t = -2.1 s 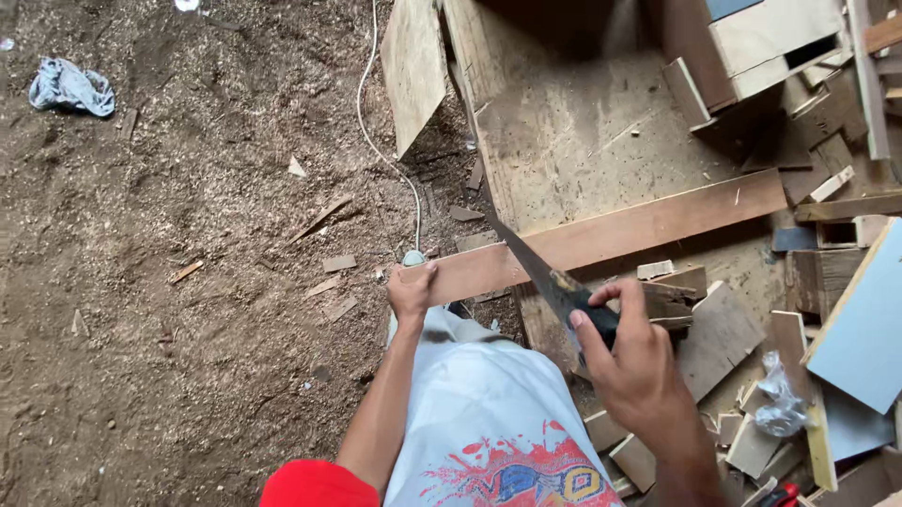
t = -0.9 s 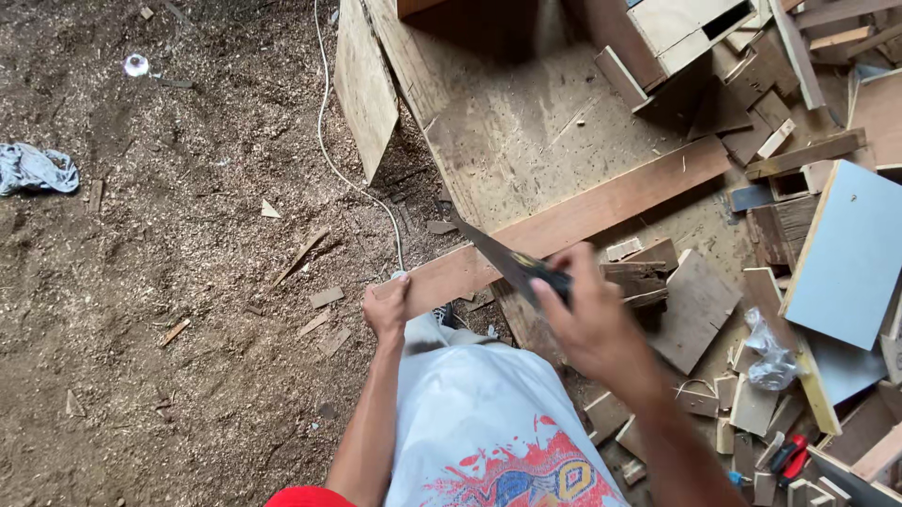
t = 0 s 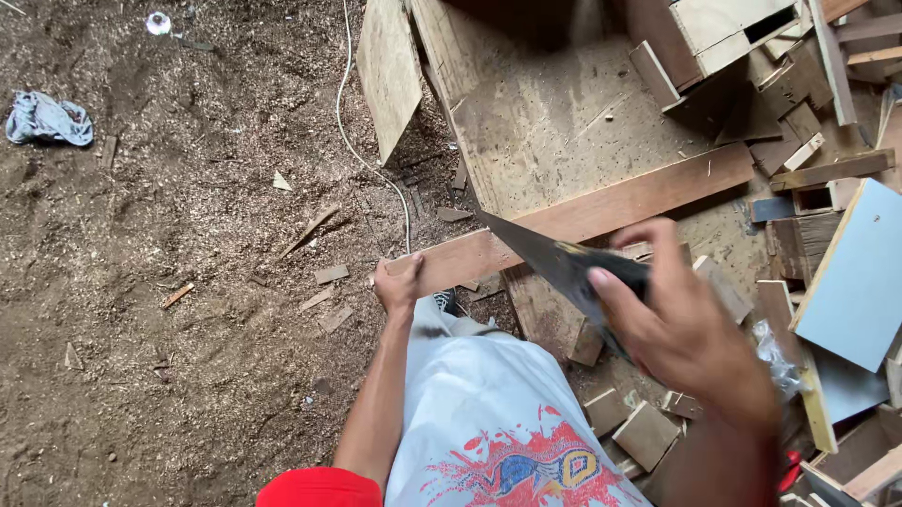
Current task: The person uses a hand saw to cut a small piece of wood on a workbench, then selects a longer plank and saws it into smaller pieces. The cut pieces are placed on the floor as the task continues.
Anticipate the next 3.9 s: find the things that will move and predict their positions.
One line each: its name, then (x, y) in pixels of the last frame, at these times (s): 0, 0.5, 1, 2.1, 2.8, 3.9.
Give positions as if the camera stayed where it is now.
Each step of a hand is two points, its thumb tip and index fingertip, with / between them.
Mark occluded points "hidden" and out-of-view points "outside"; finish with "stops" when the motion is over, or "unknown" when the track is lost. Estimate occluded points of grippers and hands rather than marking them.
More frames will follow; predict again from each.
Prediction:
hand saw with black handle: (571, 270) (575, 271) (535, 244) (494, 214) (494, 210) (494, 223)
long reddish wooden plank: (575, 220) (574, 213) (618, 206) (592, 203) (587, 205) (580, 211)
right hand: (602, 274)/(622, 255) (611, 284)/(627, 277) (557, 228)/(574, 220) (503, 188)/(523, 174) (506, 191)/(523, 178) (519, 220)/(532, 208)

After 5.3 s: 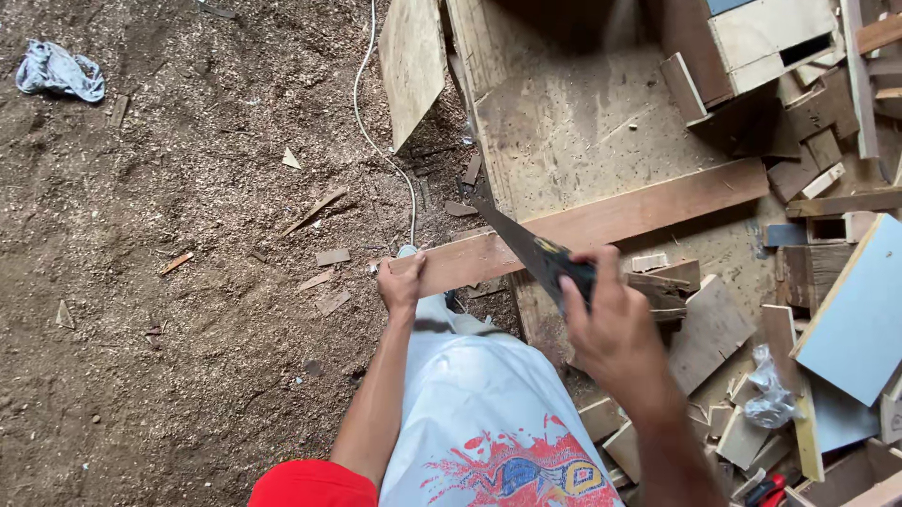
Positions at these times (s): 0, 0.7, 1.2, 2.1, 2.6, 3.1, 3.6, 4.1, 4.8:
hand saw with black handle: (538, 256) (504, 230) (516, 235) (532, 239) (500, 235) (514, 235) (519, 236) (531, 246) (513, 239)
left hand: (424, 254)/(408, 264) (420, 255)/(404, 266) (422, 259)/(408, 271) (420, 268)/(403, 278) (420, 263)/(399, 271) (487, 296)/(487, 221) (461, 294)/(470, 235) stops
right hand: (566, 280)/(582, 262) (516, 248)/(531, 235) (531, 267)/(544, 245) (556, 252)/(568, 236) (521, 235)/(536, 224) (545, 236)/(557, 220) (544, 239)/(551, 228) (552, 260)/(563, 247) (537, 242)/(550, 230)

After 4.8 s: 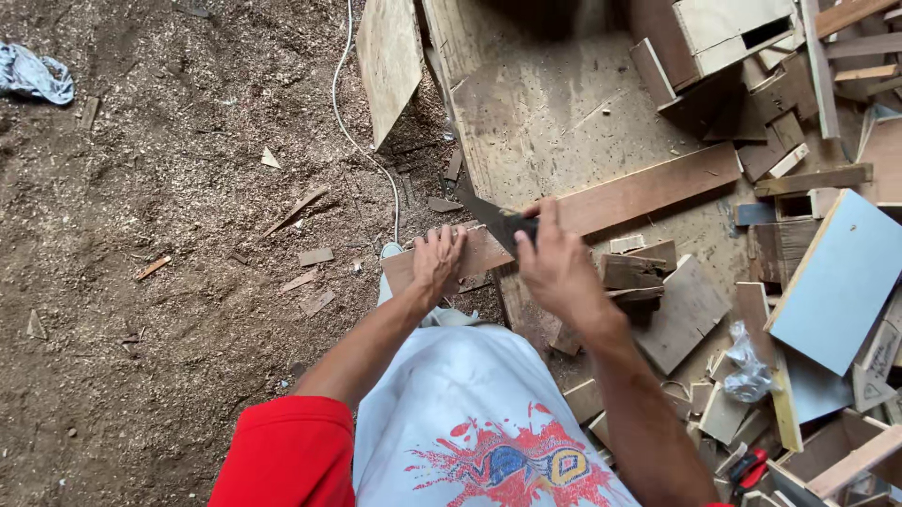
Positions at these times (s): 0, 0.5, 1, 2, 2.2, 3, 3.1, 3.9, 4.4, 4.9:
hand saw with black handle: (498, 224) (482, 209) (489, 213) (485, 209) (502, 237) (475, 220) (464, 203) (484, 207) (494, 225) (482, 230)
long reddish wooden plank: (572, 215) (565, 208) (569, 211) (576, 214) (577, 221) (556, 200) (551, 197) (590, 159) (617, 164) (592, 188)
left hand: (455, 282)/(456, 224) (448, 279)/(452, 225) (452, 272)/(458, 221) (455, 289)/(458, 229) (452, 270)/(457, 221) (439, 278)/(437, 217) (437, 280)/(435, 219) (438, 263)/(435, 212) (435, 283)/(428, 220) (432, 257)/(428, 206)
right hand: (520, 227)/(534, 216) (498, 211)/(509, 197) (508, 217)/(529, 192) (502, 225)/(514, 205) (524, 238)/(535, 228) (490, 212)/(506, 197) (476, 203)/(488, 189) (507, 218)/(527, 177) (507, 215)/(523, 205) (506, 204)/(520, 185)

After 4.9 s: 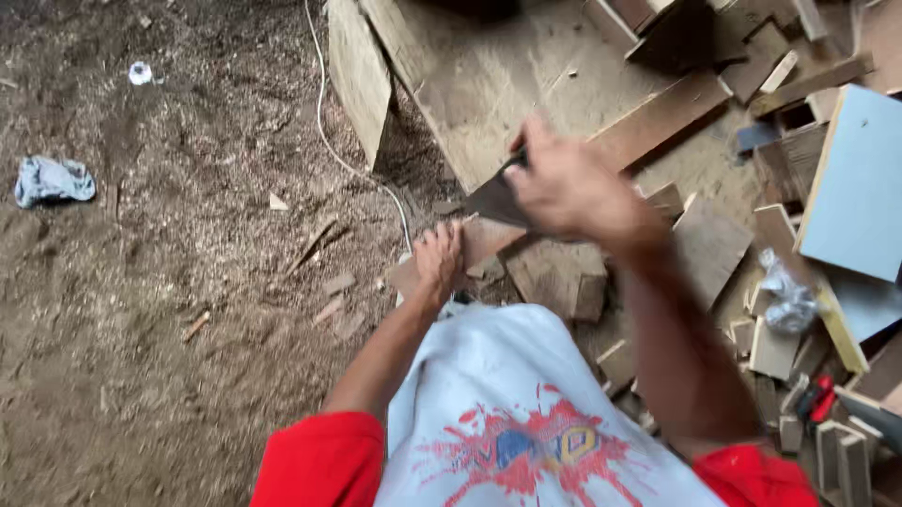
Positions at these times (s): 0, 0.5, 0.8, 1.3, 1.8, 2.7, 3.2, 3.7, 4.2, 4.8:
hand saw with black handle: (495, 199) (459, 161) (472, 169) (489, 159) (488, 153) (466, 162) (478, 169) (493, 170) (504, 157) (524, 163)
long reddish wooden plank: (613, 148) (576, 130) (596, 116) (617, 99) (619, 81) (555, 156) (578, 134) (610, 99) (472, 205) (475, 199)
left hand: (459, 246)/(447, 195) (450, 256)/(437, 197) (444, 252)/(435, 191) (441, 248)/(436, 188) (437, 248)/(431, 194) (443, 255)/(436, 198) (443, 263)/(437, 205) (437, 254)/(430, 201) (437, 253)/(431, 194) (440, 242)/(438, 197)
right hand: (515, 166)/(526, 146) (475, 143)/(492, 110) (481, 127)/(503, 75) (495, 122)/(511, 74) (510, 135)/(524, 108) (461, 147)/(482, 103) (498, 160)/(510, 119) (518, 142)/(535, 106) (530, 128)/(549, 91) (540, 137)/(563, 109)

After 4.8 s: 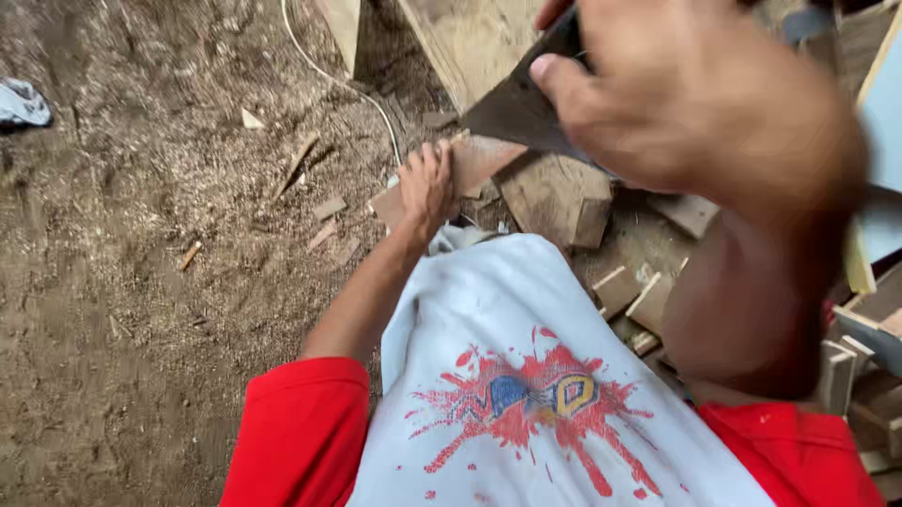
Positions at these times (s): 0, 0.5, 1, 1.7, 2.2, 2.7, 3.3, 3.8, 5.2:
hand saw with black handle: (516, 110) (482, 129) (456, 125) (498, 144) (469, 116) (455, 120) (459, 122) (461, 126) (473, 142)
long reddish wooden plank: (482, 158) (612, 67) (573, 94) (640, 61) (591, 83) (571, 103) (573, 110) (577, 113) (566, 117)
left hand: (447, 205)/(443, 157) (445, 217)/(439, 153) (442, 220)/(435, 161) (449, 203)/(443, 155) (451, 221)/(444, 160) (449, 214)/(439, 158) (447, 215)/(444, 162) (451, 227)/(443, 168) (450, 225)/(446, 165)
right hand: (533, 76)/(561, 39) (512, 97)/(532, 76) (464, 105)/(481, 73) (523, 122)/(539, 88) (477, 103)/(498, 68) (461, 109)/(483, 76) (471, 109)/(505, 43) (479, 117)/(495, 96) (485, 158)/(498, 138)

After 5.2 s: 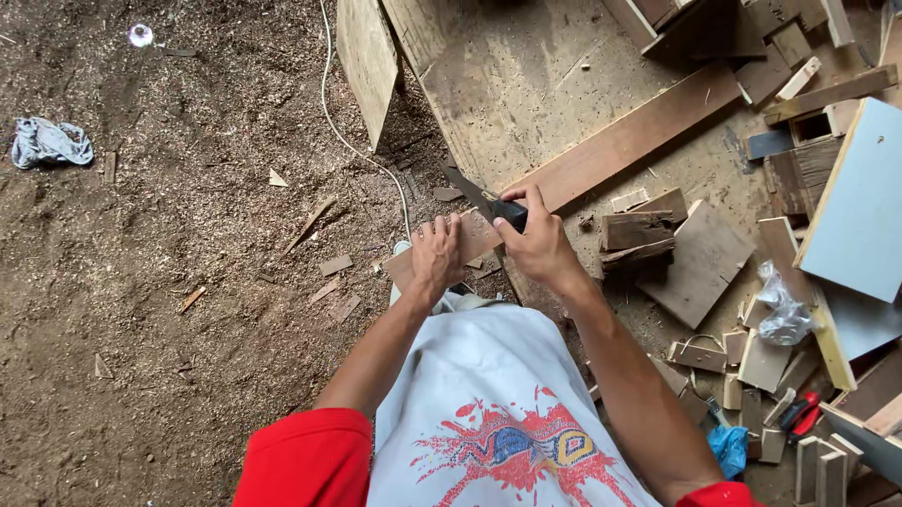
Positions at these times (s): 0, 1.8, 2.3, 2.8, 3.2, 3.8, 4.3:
hand saw with black handle: (488, 203) (493, 198) (503, 225) (513, 213) (516, 197) (505, 192) (489, 202)
long reddish wooden plank: (567, 175) (586, 161) (606, 168) (627, 140) (647, 116) (629, 103) (596, 154)
left hand: (453, 270)/(451, 213) (464, 271)/(456, 214) (461, 256)/(457, 212) (469, 279)/(455, 214) (465, 270)/(453, 210) (462, 262)/(455, 207) (461, 270)/(450, 207)
right hand: (500, 218)/(511, 200) (524, 190)/(538, 182) (523, 206)/(543, 183) (537, 194)/(562, 174) (540, 177)/(560, 151) (531, 193)/(556, 147) (515, 190)/(534, 171)

